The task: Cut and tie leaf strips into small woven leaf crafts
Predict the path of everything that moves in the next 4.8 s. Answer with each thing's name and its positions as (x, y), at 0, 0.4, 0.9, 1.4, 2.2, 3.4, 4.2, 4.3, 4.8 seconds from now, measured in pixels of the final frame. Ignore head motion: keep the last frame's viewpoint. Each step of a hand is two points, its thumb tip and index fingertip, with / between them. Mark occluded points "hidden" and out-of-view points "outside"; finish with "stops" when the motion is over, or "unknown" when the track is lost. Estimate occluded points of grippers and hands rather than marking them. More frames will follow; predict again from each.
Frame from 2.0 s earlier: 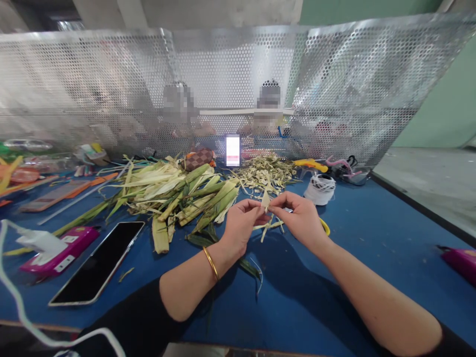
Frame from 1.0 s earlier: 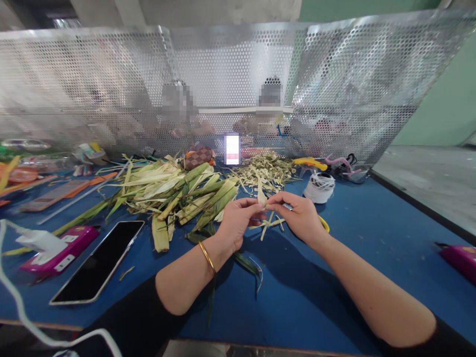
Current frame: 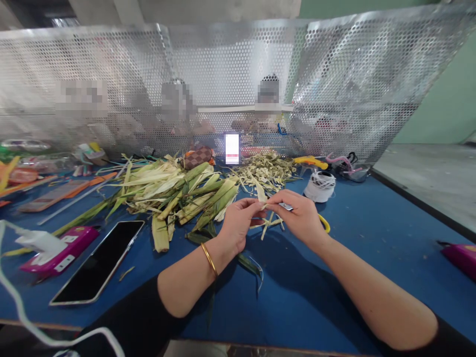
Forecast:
pale leaf piece: (262, 195) (271, 196) (272, 196) (270, 196) (275, 198) (269, 196) (267, 192) (266, 193) (264, 196)
right hand: (269, 204)/(267, 208) (270, 204)/(273, 205) (270, 204)/(274, 205) (266, 207)/(270, 209) (268, 206)/(273, 210) (303, 178)/(300, 183) (272, 207)/(262, 211) (271, 208)/(262, 212) (270, 203)/(269, 209)

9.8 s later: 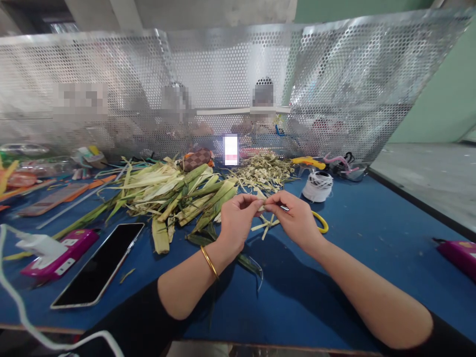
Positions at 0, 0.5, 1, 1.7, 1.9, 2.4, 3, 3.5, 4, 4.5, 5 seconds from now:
right hand: (267, 205)/(267, 209) (268, 207)/(270, 201) (267, 204)/(273, 203) (266, 205)/(269, 208) (267, 204)/(269, 202) (266, 206)/(267, 203) (266, 206)/(266, 209) (269, 204)/(272, 200) (268, 204)/(273, 200) (267, 204)/(272, 200) (290, 211)/(291, 206)

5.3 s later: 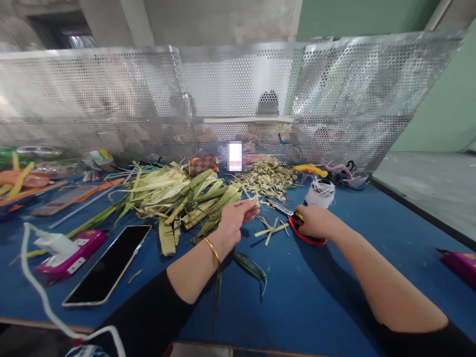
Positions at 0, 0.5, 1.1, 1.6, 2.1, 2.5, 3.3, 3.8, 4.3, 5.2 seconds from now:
pale leaf piece: (258, 200) (248, 196) (250, 198) (249, 197) (246, 194) (239, 195) (241, 198) (241, 195) (250, 194) (251, 195)
red and yellow scissors: (295, 218) (288, 209) (281, 216) (281, 215) (281, 211) (271, 210) (266, 211) (266, 212) (285, 205) (287, 213)
left hand: (257, 201)/(256, 203) (249, 194)/(245, 198) (252, 195)/(246, 198) (254, 195)/(247, 199) (244, 194)/(243, 195) (245, 200)/(240, 197) (249, 199)/(245, 197) (245, 195)/(244, 194) (252, 193)/(247, 193) (256, 197)/(254, 198)
right hand: (303, 227)/(297, 215) (283, 218)/(277, 203) (273, 225)/(270, 210) (273, 223)/(268, 214) (273, 218)/(272, 203) (273, 218)/(271, 202) (269, 220)/(268, 205) (266, 220)/(266, 206) (276, 209)/(277, 197) (279, 220)/(275, 204)

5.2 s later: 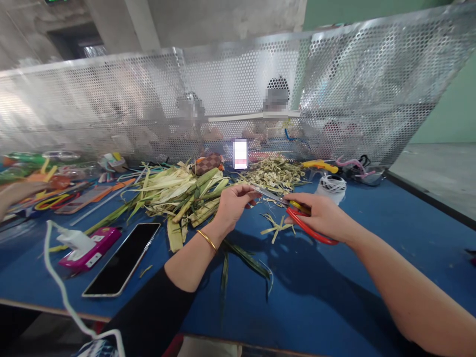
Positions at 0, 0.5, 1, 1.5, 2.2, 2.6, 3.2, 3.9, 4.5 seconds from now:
pale leaf piece: (257, 192) (265, 199) (272, 204) (278, 208) (291, 201) (285, 204) (281, 214) stops
red and yellow scissors: (293, 209) (300, 206) (307, 221) (307, 221) (307, 221) (307, 221) (307, 221) (307, 221) hidden
star-shaped woven leaf strips: (277, 228) (277, 228) (277, 228) (277, 228) (279, 227) (275, 212) (276, 216) stops
left hand: (261, 194)/(260, 195) (263, 197)/(259, 195) (276, 211)/(268, 202) (282, 213)/(278, 214) (287, 223)/(279, 217) (273, 213)/(275, 213) (281, 215)/(282, 220) (280, 217)/(284, 223) (286, 217)/(284, 226)
right hand: (285, 218)/(281, 201) (295, 209)/(298, 200) (287, 208)/(282, 200) (279, 207)/(280, 212) (290, 200)/(293, 202) (286, 204)/(289, 208) (282, 212)/(286, 216) stops

